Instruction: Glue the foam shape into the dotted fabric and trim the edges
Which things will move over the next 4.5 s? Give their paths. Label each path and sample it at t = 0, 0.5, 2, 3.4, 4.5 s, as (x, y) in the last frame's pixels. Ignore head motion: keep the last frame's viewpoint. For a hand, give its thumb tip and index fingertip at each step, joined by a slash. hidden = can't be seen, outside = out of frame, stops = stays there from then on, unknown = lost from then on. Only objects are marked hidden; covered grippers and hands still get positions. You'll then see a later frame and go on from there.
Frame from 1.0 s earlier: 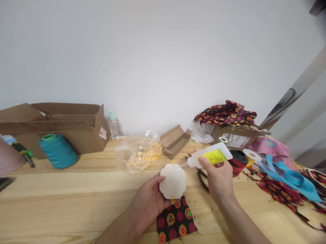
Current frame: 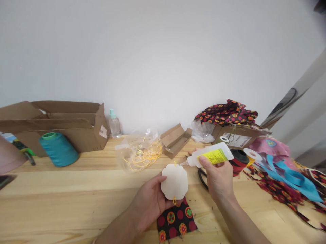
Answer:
right hand: (199, 156)/(200, 149) (195, 158)/(199, 149) (195, 158)/(201, 148) (193, 162)/(199, 152) (196, 162)/(204, 149)

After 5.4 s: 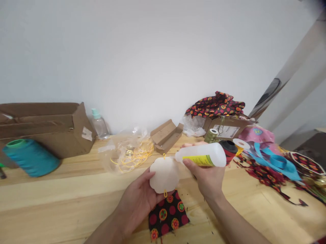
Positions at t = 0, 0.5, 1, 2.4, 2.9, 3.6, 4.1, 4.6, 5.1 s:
white glue bottle with yellow label: (201, 155) (202, 156) (199, 157) (192, 165) (201, 156) (192, 163) (196, 159) (200, 158) (204, 155)
left hand: (158, 171)/(161, 160) (154, 169)/(156, 156) (162, 176)/(164, 160) (167, 179)/(169, 165) (166, 179)/(168, 166) (167, 178)/(169, 163) (166, 177)/(169, 162) (166, 176)/(169, 163) (164, 176)/(166, 163)
right hand: (184, 157)/(194, 142) (184, 159)/(195, 144) (183, 160)/(193, 146) (174, 168)/(187, 150) (185, 158)/(196, 141) (176, 165)/(188, 149) (179, 161)/(186, 151) (184, 160)/(191, 152) (188, 158)/(196, 147)

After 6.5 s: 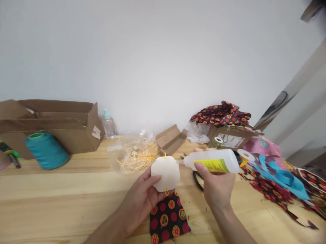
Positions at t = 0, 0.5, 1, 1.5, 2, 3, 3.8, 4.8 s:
white flower-shaped foam piece with yellow loops: (165, 174) (168, 177) (167, 176) (169, 179) (169, 180) (169, 179) (169, 180) (148, 169)
white glue bottle with yellow label: (212, 161) (204, 161) (216, 162) (200, 170) (214, 155) (204, 166) (215, 155) (204, 155)
left hand: (163, 174)/(162, 160) (166, 177)/(166, 162) (166, 176)/(166, 161) (167, 178)/(168, 164) (168, 179)/(169, 165) (168, 178)/(170, 164) (167, 181)/(168, 166) (150, 166)/(148, 159)
right hand: (195, 161)/(206, 148) (191, 162)/(202, 146) (195, 159)/(207, 149) (182, 171)/(197, 153) (207, 153)/(210, 144) (188, 166)/(201, 149) (209, 151)/(211, 144) (207, 150)/(203, 144)

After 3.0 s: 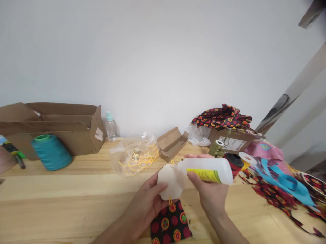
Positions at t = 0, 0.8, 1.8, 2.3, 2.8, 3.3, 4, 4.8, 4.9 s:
white flower-shaped foam piece with yellow loops: (171, 182) (170, 183) (150, 172) (157, 173) (157, 175) (159, 176) stops
white glue bottle with yellow label: (205, 169) (216, 158) (206, 158) (200, 159) (200, 167) (198, 167) (202, 167) stops
left hand: (170, 181)/(171, 167) (169, 184)/(169, 169) (151, 169)/(149, 162) (158, 171)/(157, 164) (159, 172)/(156, 165) (159, 173)/(158, 166) stops
right hand: (189, 169)/(202, 153) (210, 155)/(213, 147) (209, 153)/(205, 147) (184, 164)/(191, 149) (185, 172)/(194, 159) (184, 174)/(191, 161) (187, 173)/(193, 162) (188, 173)/(191, 167) (188, 172)/(192, 166)

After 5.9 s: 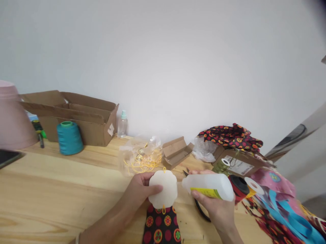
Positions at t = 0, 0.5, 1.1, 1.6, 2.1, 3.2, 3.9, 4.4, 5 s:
white flower-shaped foam piece with yellow loops: (163, 189) (163, 191) (162, 188) (159, 181) (161, 185) (162, 187) (162, 191) (164, 193) (153, 175)
white glue bottle with yellow label: (208, 186) (208, 185) (209, 189) (212, 205) (211, 185) (209, 193) (208, 189) (217, 179) (212, 176)
left hand: (165, 187)/(166, 175) (166, 189)/(167, 176) (164, 185)/(164, 171) (160, 177)/(157, 166) (161, 179)/(160, 169) (163, 182)/(163, 170) (165, 185)/(166, 173) (165, 186)/(164, 176) (155, 169)/(153, 164)
right hand: (192, 190)/(201, 171) (194, 189)/(199, 173) (192, 191)/(198, 176) (190, 202)/(199, 185) (195, 187)/(200, 173) (190, 194)/(197, 177) (192, 195)/(197, 179) (206, 181)/(210, 163) (210, 174)/(208, 166)

